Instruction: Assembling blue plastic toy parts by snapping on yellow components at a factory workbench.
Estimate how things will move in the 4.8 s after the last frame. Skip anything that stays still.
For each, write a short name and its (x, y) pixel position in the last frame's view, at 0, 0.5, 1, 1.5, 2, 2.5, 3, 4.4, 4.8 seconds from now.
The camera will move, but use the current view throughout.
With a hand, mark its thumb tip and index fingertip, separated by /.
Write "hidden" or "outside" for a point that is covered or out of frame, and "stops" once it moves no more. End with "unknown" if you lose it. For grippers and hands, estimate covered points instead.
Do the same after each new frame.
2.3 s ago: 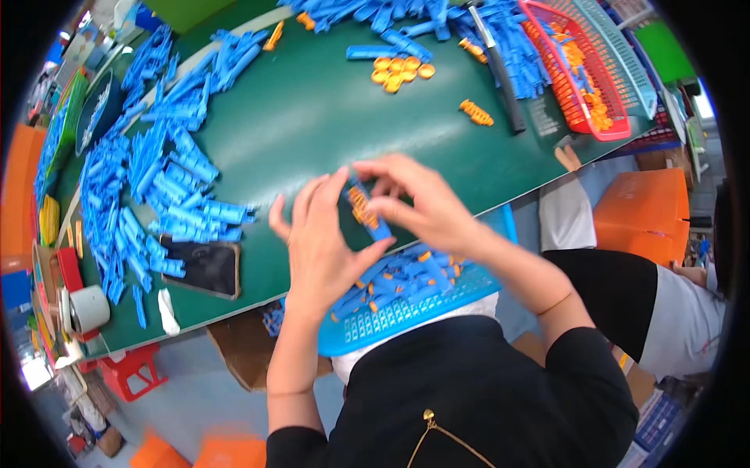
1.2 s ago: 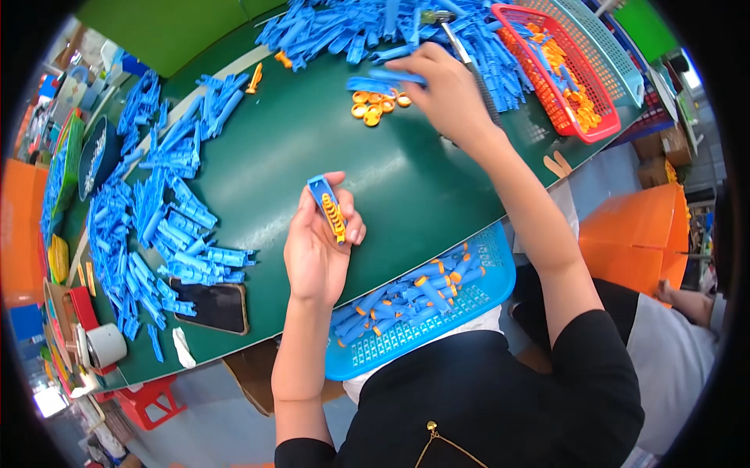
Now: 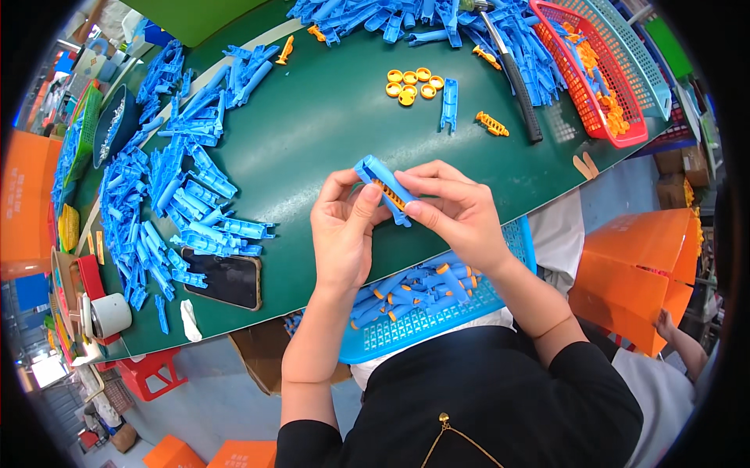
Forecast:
blue plastic half shell: (382, 195) (373, 208) (376, 205) (373, 194) (389, 203) (396, 208) (387, 213) (381, 169) (361, 212)
orange ribbed spring insert: (389, 195) hidden hidden hidden hidden (395, 202) (390, 203) hidden (377, 213)
blue plastic cover shell: (388, 181) (377, 198) (376, 199) (374, 189) (389, 196) (399, 199) (396, 205) (274, 313) hidden
left hand: (371, 185)/(368, 168) (364, 212)/(352, 181) (388, 218)/(350, 189) (357, 187)/(350, 153) (420, 231)/(379, 174) (399, 219)/(394, 189) (361, 200)/(396, 198) (389, 205)/(374, 189) (369, 207)/(369, 197)
right hand: (411, 209)/(396, 178) (386, 240)/(390, 201) (411, 204)/(404, 179) (414, 218)/(402, 192) (421, 220)/(418, 197) (409, 213)/(411, 198) (397, 212)/(399, 205) (312, 318)/(292, 267) (398, 224)/(388, 202)

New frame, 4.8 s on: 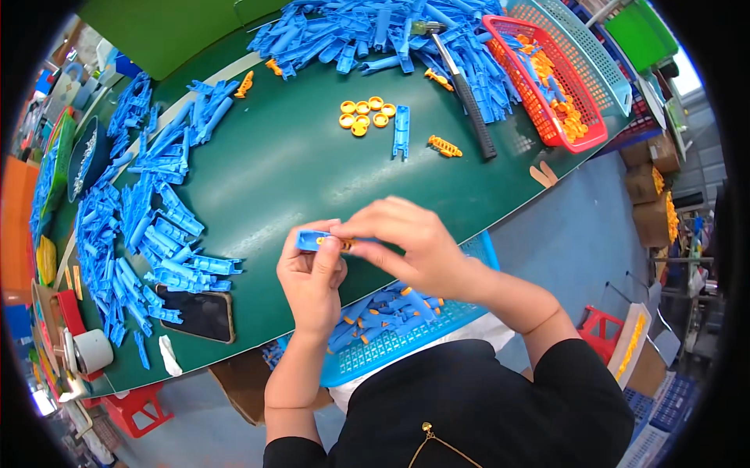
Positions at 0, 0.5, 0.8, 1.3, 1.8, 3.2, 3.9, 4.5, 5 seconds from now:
blue plastic half shell: (321, 242) (317, 244) (318, 238) (342, 232) (346, 233) (353, 241) (352, 247) (339, 230) (349, 234)
orange ribbed spring insert: (335, 243) (329, 262) (323, 243) (350, 235) hidden hidden (364, 235) (349, 222) hidden
blue plastic cover shell: (401, 131) (402, 133) (399, 172) (343, 217) (347, 228) (355, 238) (354, 246) (338, 227) (349, 235)
round orange cap: (359, 129) (359, 129) (359, 129) (359, 129) (359, 129) (359, 129) (359, 129) (359, 129) (349, 228)
left hand: (327, 237)/(328, 227) (311, 228)/(325, 207) (294, 225)/(316, 201) (326, 224)/(324, 194) (338, 227)/(334, 198) (359, 249)/(335, 239) (366, 251)/(365, 231) (348, 232)/(332, 218) (356, 239)/(344, 215)
right hand: (354, 253)/(342, 233) (412, 149)/(411, 131) (418, 184)/(406, 161) (367, 237)/(350, 208) (365, 240)/(348, 215) (379, 233)/(373, 204) (372, 243)/(375, 224) (367, 135)/(368, 115) (365, 238)/(350, 216)

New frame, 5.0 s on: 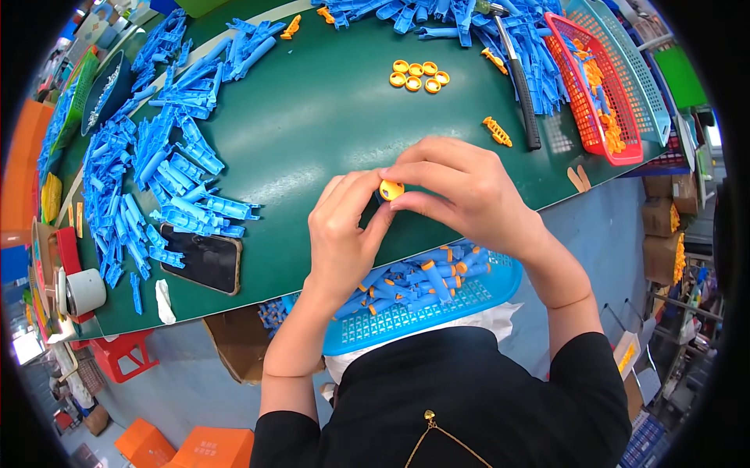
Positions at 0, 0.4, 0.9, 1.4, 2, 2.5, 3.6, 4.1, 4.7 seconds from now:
blue plastic half shell: (233, 208) (233, 208) (233, 208) (233, 208) (243, 174) (359, 181) (360, 197) (336, 217) (367, 217)
orange ribbed spring insert: (291, 27) (291, 27) (291, 27) (291, 27) (291, 27) (296, 28) (380, 170) (376, 179) (406, 176)
blue plastic cover shell: (437, 32) (437, 32) (437, 32) (437, 32) (435, 34) (427, 48) stops
left hand: (390, 203)/(384, 175) (383, 195)/(409, 156) (382, 176)/(418, 177) (365, 171)/(407, 172) (230, 187)/(233, 163) (375, 202)/(343, 152) (369, 229)/(346, 158) (351, 235)/(320, 234) (381, 250)/(353, 180)
right hand: (404, 203)/(394, 176) (403, 202)/(397, 176) (402, 204)/(402, 179) (400, 204)/(397, 181) (442, 43)/(438, 37) (307, 29)/(295, 21) (384, 163)/(373, 154) (390, 179)/(383, 169) (408, 172)/(410, 157)

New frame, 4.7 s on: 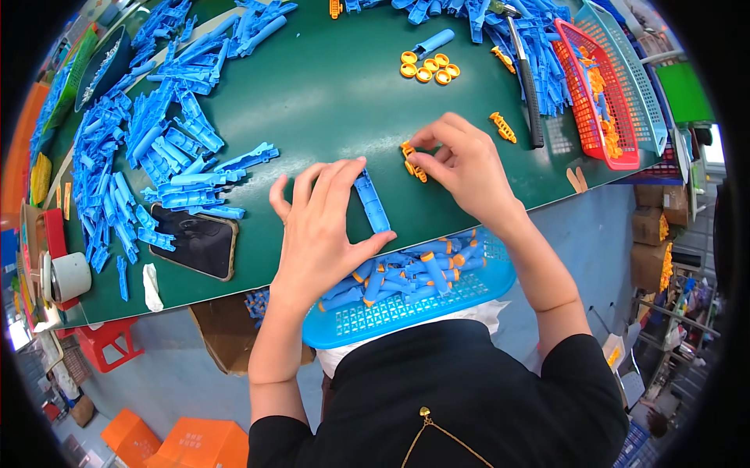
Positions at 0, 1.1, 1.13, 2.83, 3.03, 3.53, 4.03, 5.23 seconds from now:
blue plastic half shell: (371, 202) hidden hidden (364, 156) (365, 159) (385, 172) (381, 176) (382, 197)
orange ribbed spring insert: (414, 163) (377, 194) (378, 195) (376, 161) (382, 159) (399, 176) hidden hidden
blue plastic cover shell: (434, 42) (434, 42) (434, 42) (427, 32) (424, 148) (390, 156) (383, 169) (381, 192)
right hand: (414, 159)/(416, 145) (385, 183)/(383, 174) (385, 183)/(382, 173) (425, 48)/(433, 28) (439, 154)/(433, 131) (399, 170)/(393, 141) (388, 184)/(387, 148) (417, 201)/(425, 170)

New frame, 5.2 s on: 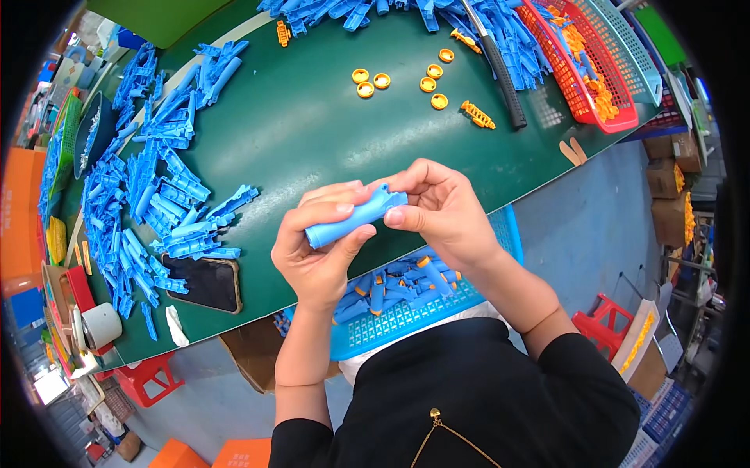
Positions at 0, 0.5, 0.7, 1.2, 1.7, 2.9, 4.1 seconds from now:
blue plastic half shell: (355, 219) (379, 204) (371, 208) (339, 200) (376, 195) hidden (227, 349)
orange ribbed spring insert: hidden (380, 199) (375, 203) (352, 198) hidden hidden hidden
blue plastic cover shell: (355, 214) (382, 199) (375, 204) (338, 197) (376, 195) hidden (227, 349)
round orange cap: (381, 81) (381, 81) (381, 81) (381, 81) (392, 126) (379, 196) (240, 351)
blue plastic half shell: (237, 200) (237, 200) (237, 200) (237, 200) (237, 200) (237, 200) (248, 188)
left hand: (373, 231)/(338, 209) (372, 210)/(388, 200) (377, 212)/(385, 211) (352, 213)/(325, 183) (383, 200)/(374, 183) (371, 200)/(398, 183) (226, 337)/(221, 339)
right hand: (388, 218)/(392, 185) (396, 208)/(396, 188) (391, 210)/(392, 194) (390, 176)/(390, 171) (401, 119)/(394, 112) (387, 212)/(387, 185) (271, 188)/(263, 178)

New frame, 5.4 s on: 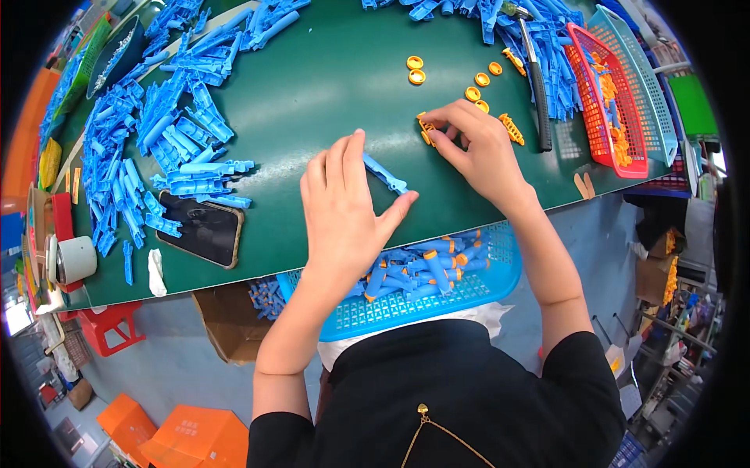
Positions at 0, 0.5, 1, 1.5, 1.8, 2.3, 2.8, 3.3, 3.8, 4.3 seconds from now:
blue plastic half shell: (383, 174) (402, 158) (389, 180) (427, 219) (426, 220) (427, 216) (418, 257) (419, 180) (379, 165) (382, 166)
orange ribbed spring insert: (427, 130) (425, 142) (443, 164) (436, 213) (435, 218) (427, 213) (436, 263) (426, 196) (391, 167) (390, 166)
blue plastic cover shell: hidden hidden hidden hidden hidden hidden hidden (478, 41) (420, 134) (388, 158)
left hand: (390, 185)/(362, 133) (412, 193)/(386, 109) (397, 215)/(356, 166) (424, 270)/(417, 185) (421, 250)/(421, 180) (417, 247)/(417, 172) (404, 268)/(401, 244) (404, 187)/(416, 160) (347, 144)/(363, 123) (360, 159)/(362, 130)
right hand: (435, 135)/(430, 122) (430, 132)/(431, 127) (451, 153)/(453, 151) (443, 200)/(447, 196) (441, 204)/(444, 199) (429, 206)/(421, 191) (437, 258)/(431, 241) (476, 32)/(482, 24) (448, 145)/(439, 127) (401, 184)/(390, 144)

